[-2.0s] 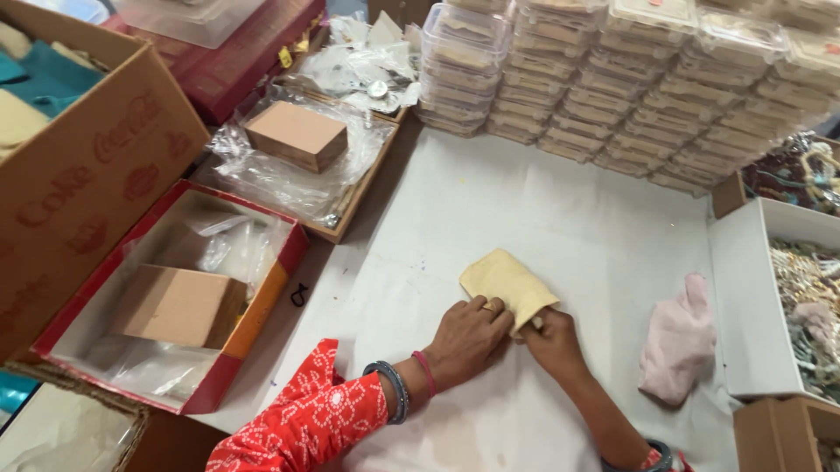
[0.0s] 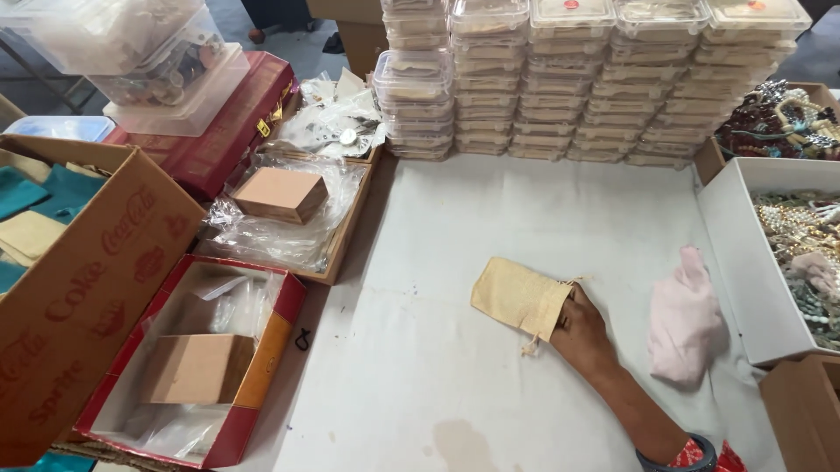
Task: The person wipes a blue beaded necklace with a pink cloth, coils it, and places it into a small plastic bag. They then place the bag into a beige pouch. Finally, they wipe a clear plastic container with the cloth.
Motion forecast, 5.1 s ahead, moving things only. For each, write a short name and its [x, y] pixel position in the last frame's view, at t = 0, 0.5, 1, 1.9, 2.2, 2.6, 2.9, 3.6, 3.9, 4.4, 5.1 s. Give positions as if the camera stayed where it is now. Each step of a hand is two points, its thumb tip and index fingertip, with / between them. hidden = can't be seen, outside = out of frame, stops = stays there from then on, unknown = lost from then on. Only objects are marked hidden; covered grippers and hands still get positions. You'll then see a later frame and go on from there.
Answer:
beige drawstring pouch: [520, 298] [517, 298] [519, 287] [571, 229] stops
pink cloth: [684, 321] [684, 321] [684, 321] [703, 291] [659, 290] [497, 270] [510, 267] [588, 281] [657, 338] stops
clear plastic container with red dot: hidden hidden hidden [527, 295] [524, 293] [508, 296] [508, 299] [521, 291] [521, 289] [525, 297] [540, 328]
right hand: [535, 323]/[545, 302] [532, 322]/[541, 302] [561, 299]/[546, 288] [650, 327]/[688, 291] [661, 321]/[676, 277] [520, 321]/[500, 291] [545, 315]/[518, 288] [632, 294]/[617, 280] [565, 319]/[575, 279] [563, 314]/[567, 291] [604, 297]/[594, 298]

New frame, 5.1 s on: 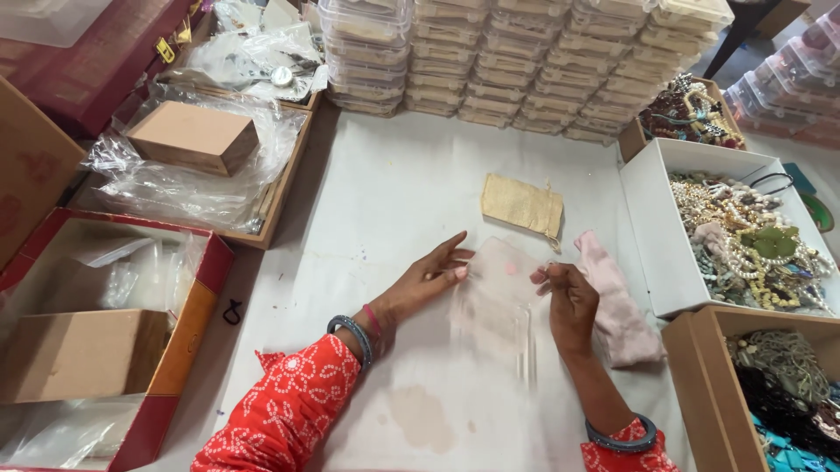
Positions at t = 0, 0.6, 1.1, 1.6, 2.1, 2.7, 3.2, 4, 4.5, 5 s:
pink cloth: [617, 307] [617, 307] [606, 296] [621, 316] [554, 277] [560, 279] [552, 282] [537, 289] [540, 288] [506, 288]
clear plastic container with red dot: [496, 299] [470, 274] [468, 274] [468, 271] [467, 268] [471, 266] [461, 262] [444, 248] stops
left hand: [466, 276]/[465, 231] [444, 247]/[460, 250] [444, 250]/[460, 248] [445, 249]/[459, 247] [445, 248]/[460, 247] [447, 247]/[459, 247] [442, 243]/[453, 243] [416, 228]/[428, 229] stops
right hand: [554, 269]/[542, 270] [625, 272]/[620, 262] [611, 321]/[630, 269] [638, 299]/[636, 285] [622, 266]/[637, 254] [598, 265]/[592, 261] [582, 267]/[586, 269] [577, 260]/[584, 239] [590, 263]/[613, 245] [511, 318]/[513, 292]

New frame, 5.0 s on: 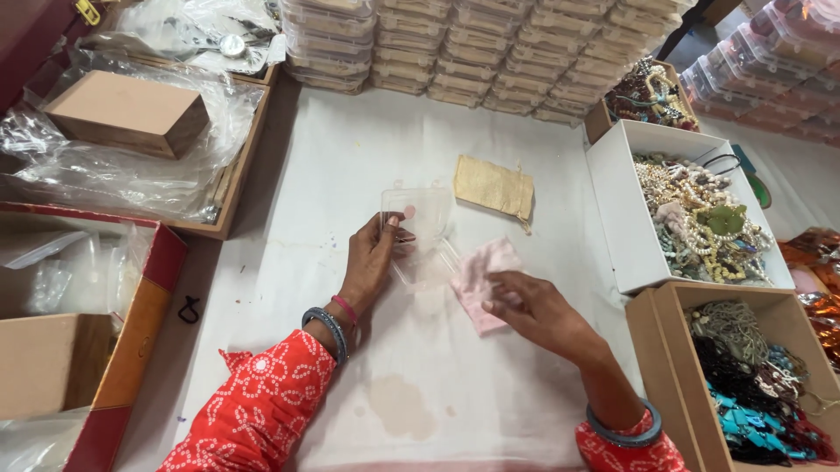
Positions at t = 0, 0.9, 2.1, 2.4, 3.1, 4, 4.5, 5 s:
pink cloth: [486, 278] [521, 281] [445, 240] [410, 255] hidden [446, 234] [437, 264] [446, 268]
clear plastic container with red dot: [420, 239] [425, 243] [440, 242] [419, 220] [422, 226] [435, 233] [442, 237] [420, 235]
left hand: [394, 216]/[405, 220] [398, 221]/[408, 218] [423, 236]/[435, 226] [403, 217]/[414, 204] [404, 220]/[417, 208] [425, 239]/[433, 213] [431, 252]/[442, 218] [408, 222]/[422, 212]
right hand: [488, 307]/[490, 280] [522, 307]/[528, 294] [463, 259]/[450, 238] [412, 279]/[396, 258] [414, 284]/[398, 269] [448, 250]/[436, 232] [432, 274]/[433, 256] [458, 277]/[444, 266]

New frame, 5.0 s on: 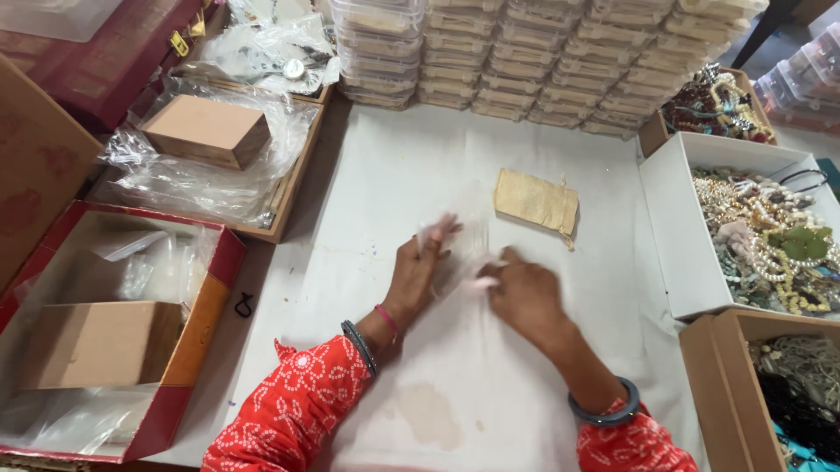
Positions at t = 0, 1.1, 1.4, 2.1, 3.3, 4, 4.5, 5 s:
pink cloth: [482, 281] [499, 231] [492, 228] [468, 243] [482, 243] [465, 249] [513, 224] [456, 252]
clear plastic container with red dot: [455, 246] [476, 276] [476, 275] [465, 281] [463, 259] [467, 258] [464, 244] [459, 233]
left hand: [442, 234]/[459, 224] [443, 241]/[481, 250] [444, 240]/[479, 254] [441, 237]/[474, 257] [472, 260]/[468, 233] [443, 246]/[470, 257] [448, 238]/[456, 219] [445, 234]/[450, 212]
right hand: [493, 290]/[479, 278] [509, 252]/[502, 223] [496, 249]/[490, 226] [471, 266]/[459, 242] [480, 266]/[484, 240] [463, 273]/[455, 241] [519, 245]/[513, 223] [459, 282]/[452, 253]

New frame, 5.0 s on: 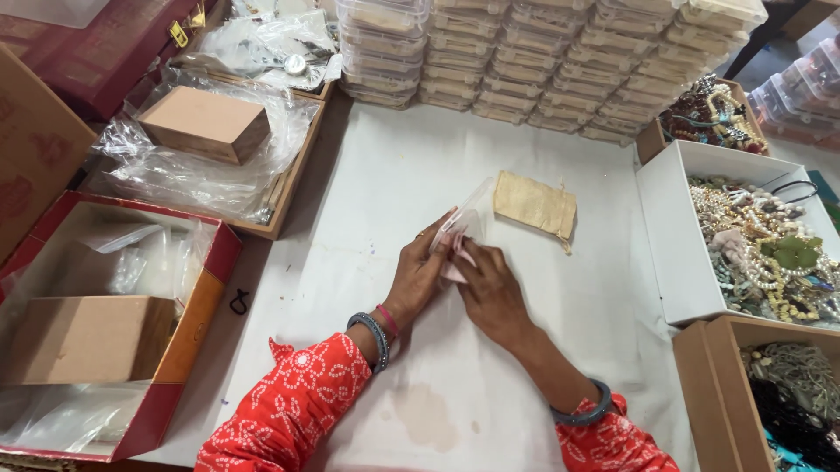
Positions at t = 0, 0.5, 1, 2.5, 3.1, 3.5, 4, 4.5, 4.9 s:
pink cloth: [458, 252] [470, 243] [466, 245] [472, 251] [464, 282] [501, 247] [490, 255] [497, 242] [492, 240]
clear plastic container with red dot: [462, 233] [467, 235] [469, 235] [473, 241] [455, 240] [450, 241] [430, 234] [449, 235] [443, 241]
left hand: [448, 234]/[453, 213] [456, 242]/[463, 218] [456, 246]/[463, 215] [461, 247]/[472, 222] [447, 231]/[458, 214] [421, 218]/[446, 220] [402, 217]/[425, 219] [449, 248]/[457, 264] [440, 255]/[452, 243]
right hand: [461, 282]/[454, 253] [465, 264]/[467, 236] [483, 257]/[475, 231] [491, 263]/[478, 246] [472, 283]/[459, 270] [509, 252]/[498, 224] [488, 263]/[501, 228] [491, 264]/[495, 235] [498, 264]/[493, 233]

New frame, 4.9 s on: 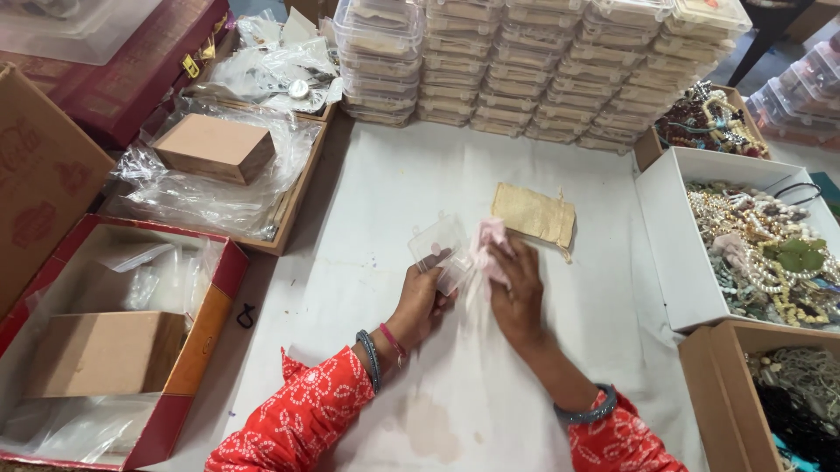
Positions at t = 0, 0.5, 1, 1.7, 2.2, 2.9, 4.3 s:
pink cloth: [490, 252] [452, 283] [485, 247] [481, 254] [443, 285] [521, 248] [459, 246]
clear plastic container with red dot: [442, 254] [449, 252] [452, 251] [455, 251] [457, 250] [470, 262] [457, 265]
left hand: [440, 268]/[452, 255] [433, 262]/[451, 262] [439, 267]/[447, 269] [425, 243]/[461, 268] [419, 240]/[458, 268] [442, 261]/[457, 290] [467, 296]/[434, 220]
right hand: [497, 276]/[489, 245] [462, 286]/[455, 287] [501, 271]/[483, 249] [496, 279]/[481, 255] [460, 297]/[446, 285] [521, 260]/[520, 235] [477, 263]/[456, 239]

